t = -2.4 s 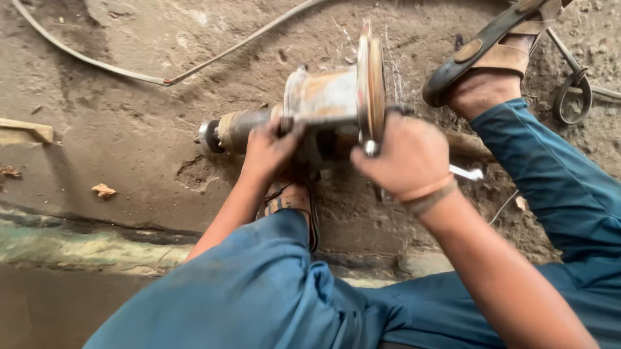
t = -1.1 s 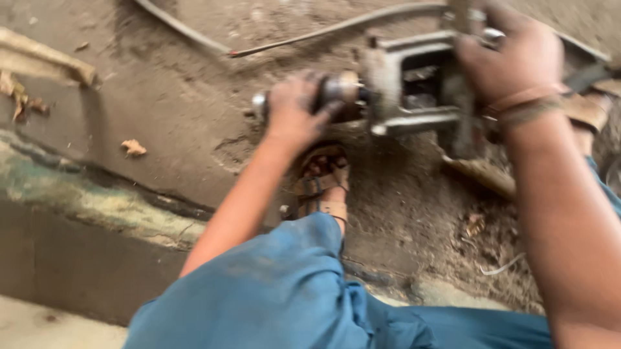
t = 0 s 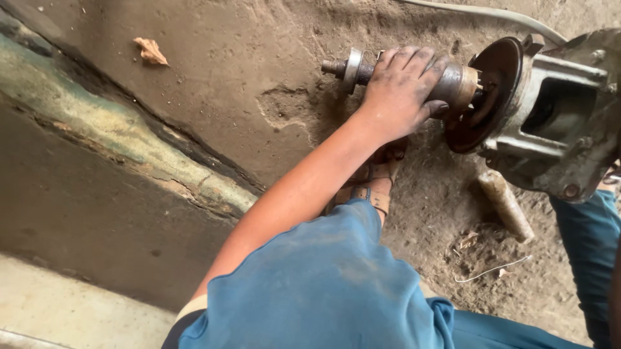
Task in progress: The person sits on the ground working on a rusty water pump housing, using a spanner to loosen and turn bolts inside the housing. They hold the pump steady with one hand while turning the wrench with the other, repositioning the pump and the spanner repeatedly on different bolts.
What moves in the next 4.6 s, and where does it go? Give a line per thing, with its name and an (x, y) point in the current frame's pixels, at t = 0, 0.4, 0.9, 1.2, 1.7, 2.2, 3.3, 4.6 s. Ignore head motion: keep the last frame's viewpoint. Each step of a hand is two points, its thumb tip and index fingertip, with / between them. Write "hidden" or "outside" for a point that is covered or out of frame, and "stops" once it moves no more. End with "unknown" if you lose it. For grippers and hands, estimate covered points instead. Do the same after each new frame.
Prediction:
rusty water pump housing with rotor shaft: (534, 105) (501, 119) (477, 108) (417, 88) (476, 104) (481, 113) (478, 127) (486, 129)
silver ring spanner: (608, 134) (608, 150) (580, 167) (596, 195) (559, 268) (507, 167) (593, 51) (477, 182)
left hand: (443, 106)/(442, 55) (406, 119)/(418, 72) (372, 97)/(391, 49) (368, 93)/(384, 44) (442, 100)/(464, 35) (487, 81)/(500, 53) (494, 94)/(504, 81) (483, 93)/(494, 78)
right hand: (610, 89)/(599, 88) (596, 119)/(616, 95) (576, 140)/(612, 105) (593, 170)/(590, 144) (545, 266)/(536, 243) (492, 189)/(515, 162) (558, 80)/(552, 101) (466, 193)/(488, 173)

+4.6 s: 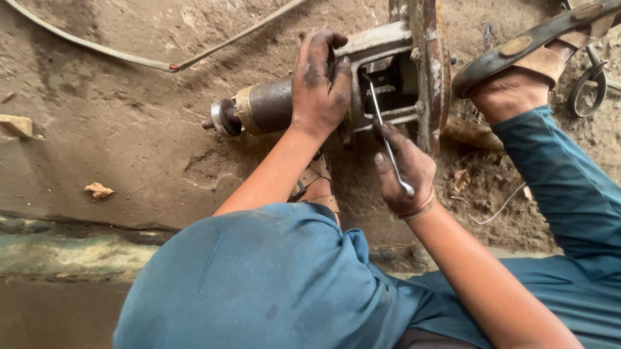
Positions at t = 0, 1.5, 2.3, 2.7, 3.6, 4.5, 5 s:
rusty water pump housing with rotor shaft: (369, 85) (382, 67) (377, 63) (376, 72) (377, 66) (367, 61) (368, 34)
silver ring spanner: (385, 138) (396, 128) (413, 104) (426, 101) (404, 120) (414, 82) (401, 57)
left hand: (341, 59)/(339, 42) (355, 106)/(355, 24) (361, 102)/(363, 27) (363, 97)/(366, 28) (357, 96)/(361, 19) (352, 82)/(360, 15) (352, 75)/(356, 6)
right hand: (385, 153)/(387, 125) (392, 135)/(392, 111) (391, 83)/(380, 85) (405, 99)/(394, 84) (391, 119)/(388, 104) (385, 77)/(379, 63) (378, 49)/(382, 37)

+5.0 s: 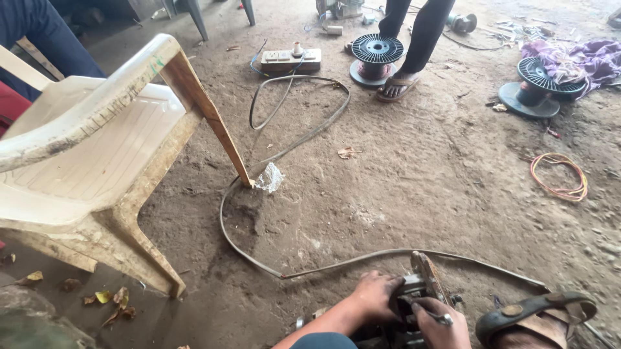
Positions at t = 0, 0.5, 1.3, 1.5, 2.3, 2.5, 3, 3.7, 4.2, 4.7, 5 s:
rusty water pump housing with rotor shaft: (409, 296) (410, 299) (399, 321) (400, 318) (409, 313) (415, 315) (415, 321) (413, 319) (409, 317) stops
silver ring spanner: (435, 316) (425, 333) (413, 283) (417, 294) outside outside outside outside (444, 313) outside outside
left hand: (399, 322)/(401, 278) (395, 322)/(399, 280) (398, 327)/(399, 299) (397, 328)/(401, 288) (388, 333)/(393, 288) (393, 332)/(397, 285) (393, 338)/(397, 289) (394, 332)/(401, 288) (388, 333)/(398, 289) (383, 333)/(391, 287) (383, 337)/(387, 288)
right hand: (416, 306)/(419, 300) (410, 318)/(411, 309) (401, 287)/(408, 297) (407, 294)/(410, 300) outside outside/(420, 338) outside (413, 343)/(406, 333) (424, 302)/(419, 304) outside outside

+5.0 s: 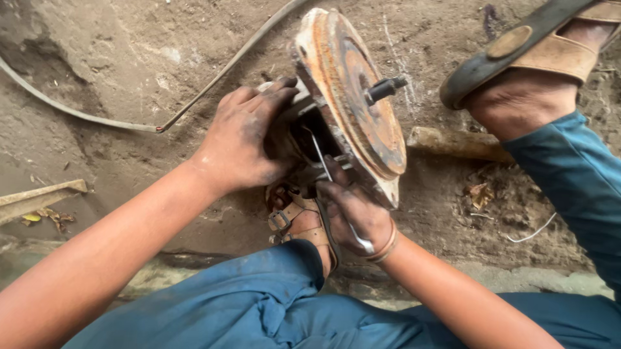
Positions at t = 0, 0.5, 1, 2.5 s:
rusty water pump housing with rotor shaft: (318, 121) (333, 123) (340, 122) (319, 128)
silver ring spanner: (335, 191) (346, 188) (347, 191) (364, 232)
left hand: (289, 162)/(282, 84) (300, 158)/(310, 61) (316, 156)/(319, 58) (276, 163)/(292, 85)
right hand: (339, 201)/(324, 186) (346, 199)/(330, 185) (345, 193)/(330, 183) (366, 239)/(353, 223)

